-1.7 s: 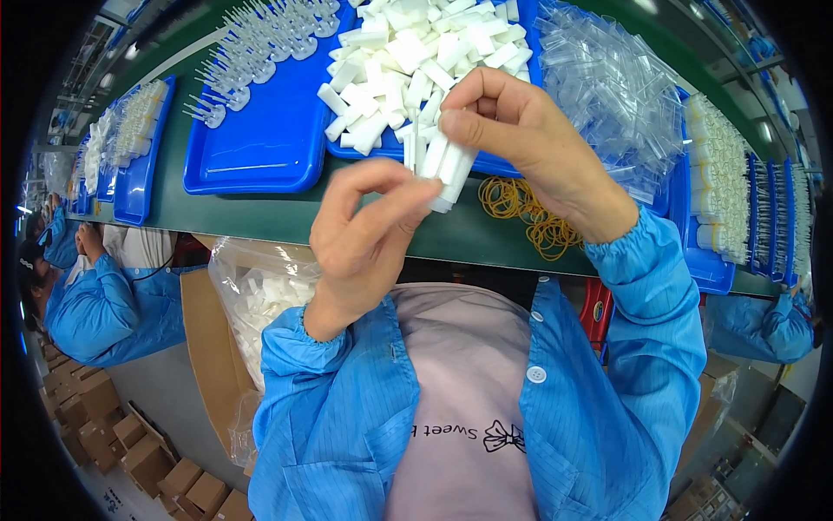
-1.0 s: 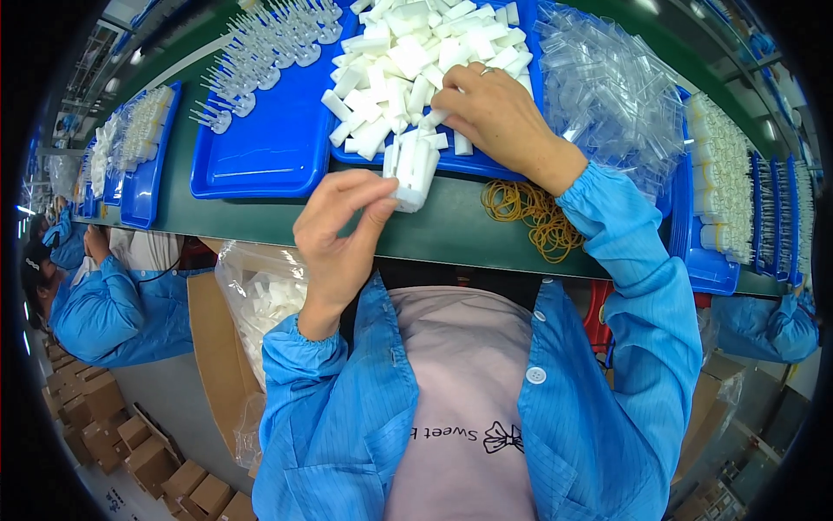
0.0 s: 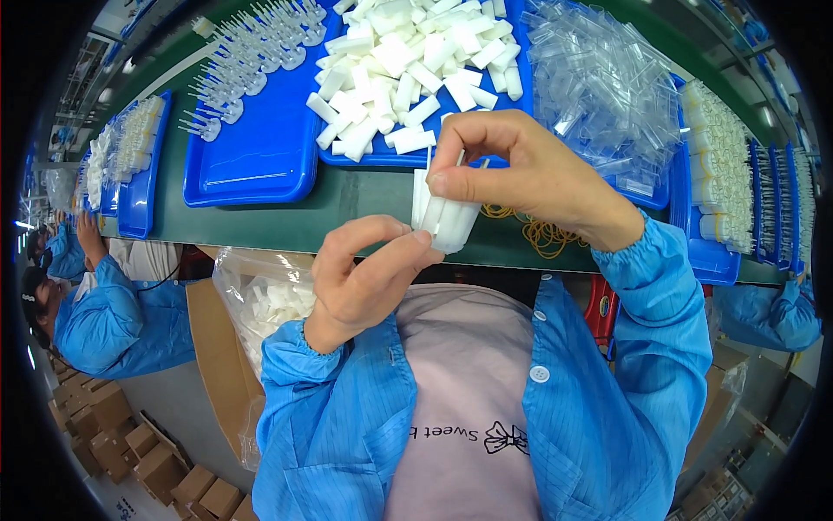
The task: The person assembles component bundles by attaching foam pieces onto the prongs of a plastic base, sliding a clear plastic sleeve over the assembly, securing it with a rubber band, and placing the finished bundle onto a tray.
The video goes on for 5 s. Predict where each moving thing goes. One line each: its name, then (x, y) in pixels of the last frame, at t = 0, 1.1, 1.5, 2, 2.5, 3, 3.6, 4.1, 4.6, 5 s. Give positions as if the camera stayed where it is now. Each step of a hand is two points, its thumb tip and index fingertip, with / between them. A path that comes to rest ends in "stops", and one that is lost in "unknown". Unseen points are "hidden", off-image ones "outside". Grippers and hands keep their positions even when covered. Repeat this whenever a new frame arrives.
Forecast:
pronged plastic base with foam pieces: (445, 212) (447, 229) (470, 231) (481, 249) (473, 248) (484, 236) (479, 239) (504, 233) (535, 240) (528, 234)
clear plastic sleeve: hidden hidden (576, 194) (532, 238) (514, 244) (526, 234) (521, 226) (544, 200) (558, 203) (538, 226)
left hand: (430, 251)/(426, 235) (449, 260)/(423, 191) (464, 260)/(446, 212) (473, 283)/(469, 230) (466, 278)/(467, 237) (469, 261)/(479, 225) (472, 257)/(482, 221) (480, 240)/(490, 179) (513, 239)/(537, 225) (506, 236)/(532, 225)
right hand: (436, 187)/(443, 192) (590, 123)/(607, 99) (578, 199)/(605, 145) (532, 253)/(555, 206) (505, 276)/(536, 222) (517, 257)/(544, 216) (525, 244)/(548, 199) (560, 200)/(563, 166) (530, 287)/(560, 151) (518, 271)/(534, 161)

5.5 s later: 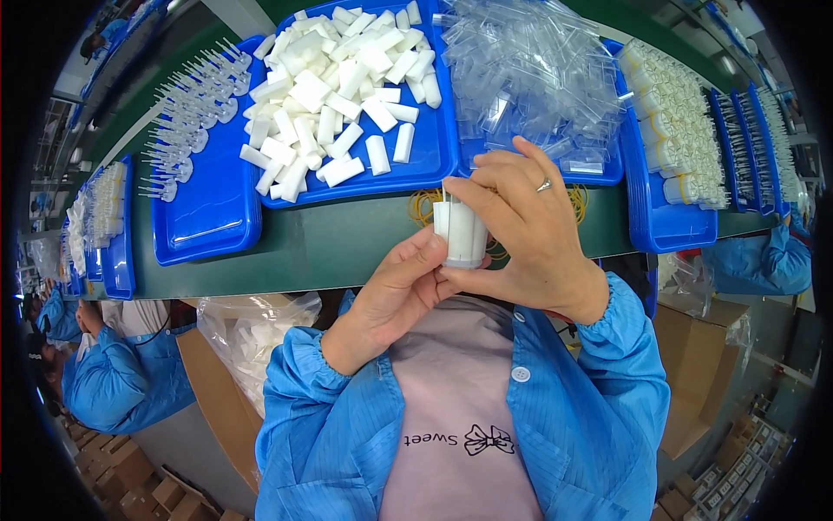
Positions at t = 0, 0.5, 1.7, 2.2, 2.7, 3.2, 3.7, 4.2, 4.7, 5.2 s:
pronged plastic base with foam pieces: (461, 233) (435, 224) (443, 245) (439, 251) (436, 255) (412, 256) (417, 264) (418, 263) (419, 243) (471, 248)
clear plastic sleeve: hidden hidden (511, 204) (492, 226) (491, 254) (481, 269) (475, 270) (457, 262) (462, 235) (476, 199)
left hand: (437, 232)/(468, 222) (412, 216)/(433, 197) (442, 272)/(428, 216) (437, 277)/(433, 221) (449, 286)/(432, 240) (420, 278)/(417, 250) (425, 288)/(423, 254) (420, 283)/(417, 248) (434, 269)/(416, 225) (455, 243)/(489, 226)
right hand: (460, 261)/(459, 187) (489, 193)/(490, 150) (522, 219)/(534, 151) (515, 237)/(511, 194) (516, 239)/(532, 231) (499, 260)/(523, 262) (488, 257)/(514, 254) (469, 247)/(511, 248) (466, 207)/(497, 221) (490, 211)/(487, 142)

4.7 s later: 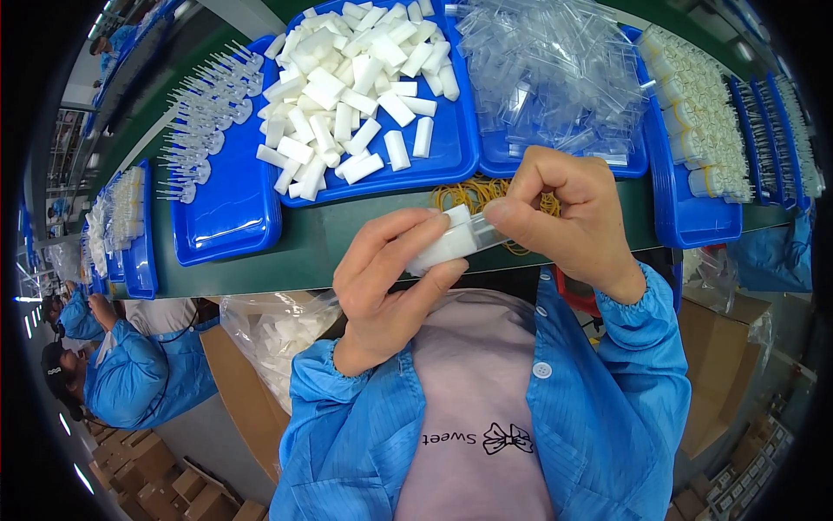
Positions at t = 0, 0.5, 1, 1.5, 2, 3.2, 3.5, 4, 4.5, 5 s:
pronged plastic base with foam pieces: (440, 241) (494, 245) (481, 245) (457, 225) (461, 212) (452, 229) (448, 239) (448, 240) (452, 249) (465, 251)
clear plastic sleeve: (483, 233) (498, 194) (489, 238) hidden hidden hidden hidden hidden hidden hidden
clear plastic sleeve: hidden hidden hidden hidden hidden (507, 227) (518, 252) (511, 240) (507, 249) (506, 245)
left hand: (456, 266)/(436, 222) (476, 241)/(512, 221) (462, 250)/(500, 224) (456, 235)/(468, 199) (459, 236)/(450, 183) (455, 259)/(447, 218) (457, 264)/(457, 230) (469, 273)/(453, 236) (471, 276)/(456, 240) (458, 273)/(436, 180)
right hand: (487, 205)/(519, 218) (512, 208)/(506, 136) (490, 293)/(459, 184) (495, 235)/(469, 158) (520, 172)/(514, 150) (501, 234)/(519, 184) (492, 249)/(505, 209) (511, 199)/(509, 178) (499, 221)/(504, 198) (498, 209)/(501, 173)

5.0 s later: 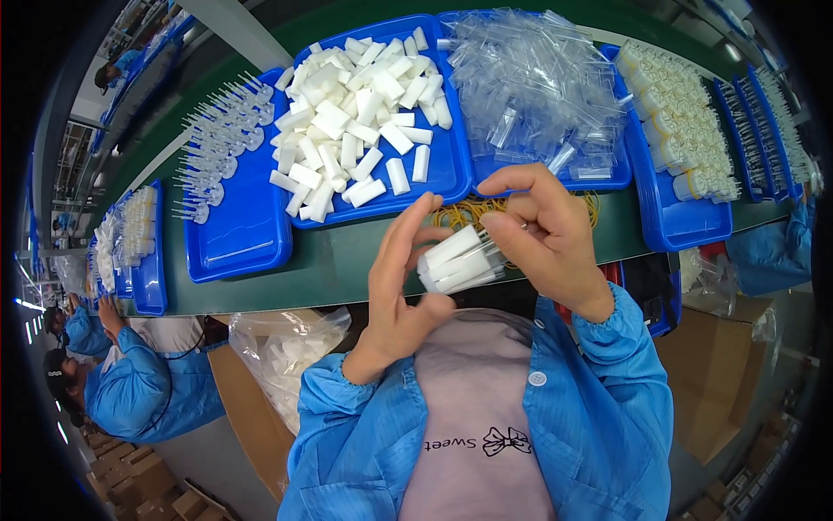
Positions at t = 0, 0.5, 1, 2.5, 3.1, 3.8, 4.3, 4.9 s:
pronged plastic base with foam pieces: (458, 260) (472, 247) (468, 245) (474, 250) (471, 255) (473, 261) (454, 255) (443, 249)
clear plastic sleeve: (495, 254) (480, 222) (476, 218) (485, 219) (482, 225) (505, 197) (528, 233) (494, 249)
left hand: (452, 279)/(431, 200) (461, 250)/(481, 221) (460, 251)/(482, 223) (473, 266)/(484, 227) (471, 268)/(483, 230) (466, 271)/(483, 237) (442, 270)/(457, 222) (471, 273)/(438, 228)
right hand: (486, 222)/(487, 191) (486, 296)/(473, 188) (475, 283)/(457, 182) (483, 188)/(478, 199) (481, 186)/(473, 186) (507, 164)/(498, 157) (519, 209)/(511, 195) (480, 215)/(482, 211)

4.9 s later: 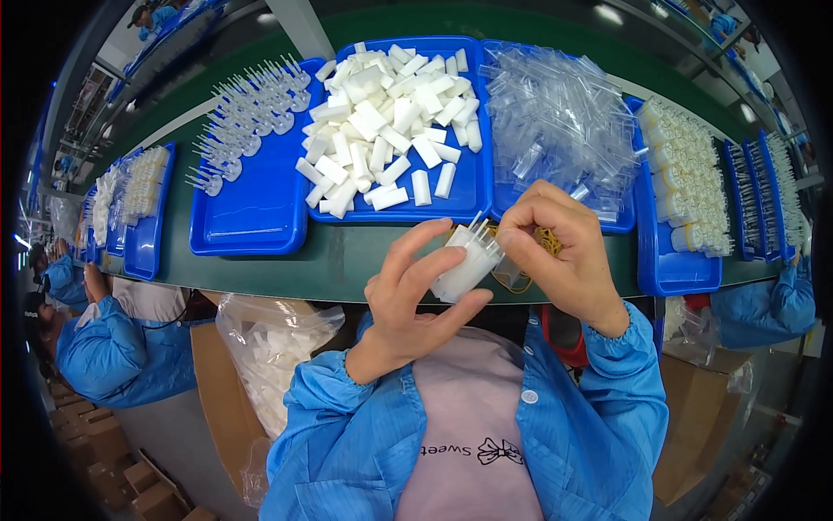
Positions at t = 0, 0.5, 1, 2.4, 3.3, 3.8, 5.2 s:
pronged plastic base with foam pieces: (465, 263) (444, 251) (455, 263) (471, 276) (492, 271) (468, 249) (448, 231)
clear plastic sleeve: (512, 270) (506, 257) (492, 276) (514, 277) (503, 246) (475, 247) hidden
left hand: (485, 290)/(466, 242) (444, 264)/(434, 234) (457, 278)/(447, 246) (465, 287)/(469, 255) (474, 278)/(511, 259) (450, 240)/(489, 240) (440, 239)/(440, 203)
right hand: (504, 237)/(505, 234) (505, 226)/(504, 215) (518, 237)/(533, 202) (514, 249)/(522, 210) (488, 316)/(501, 202) (482, 286)/(477, 202) (524, 223)/(508, 200)

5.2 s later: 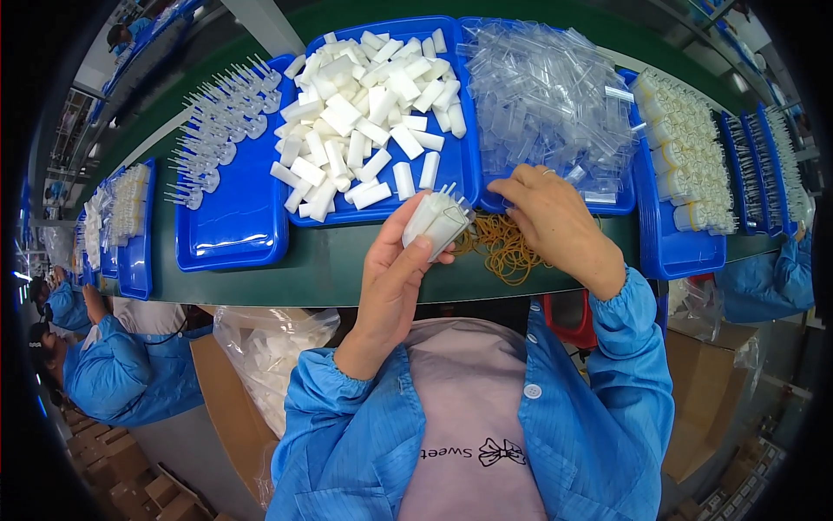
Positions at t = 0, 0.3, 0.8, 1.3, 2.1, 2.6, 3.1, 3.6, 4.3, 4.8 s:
pronged plastic base with foam pieces: (435, 225) (443, 237) (462, 258) (452, 251) (453, 253) (455, 256) (458, 262) (465, 256) (493, 253) (499, 253)
clear plastic sleeve: hidden (535, 195) (513, 230) (506, 217) (499, 238) (506, 253) (504, 248) (509, 236) (507, 231) (509, 250)
left hand: (426, 237)/(425, 195) (447, 266)/(430, 209) (463, 291)/(453, 236) (452, 280)/(442, 227) (450, 279)/(441, 228) (456, 284)/(452, 243) (457, 286)/(460, 246) (471, 283)/(455, 215) (484, 265)/(506, 236) (484, 257)/(508, 236)
right hand: (517, 210)/(499, 187) (543, 195)/(534, 151) (490, 229)/(502, 193) (508, 228)/(519, 175) (491, 266)/(524, 216) (491, 280)/(532, 229) (499, 277)/(532, 221) (509, 261)/(535, 212) (495, 294)/(505, 173) (503, 292)/(496, 201)

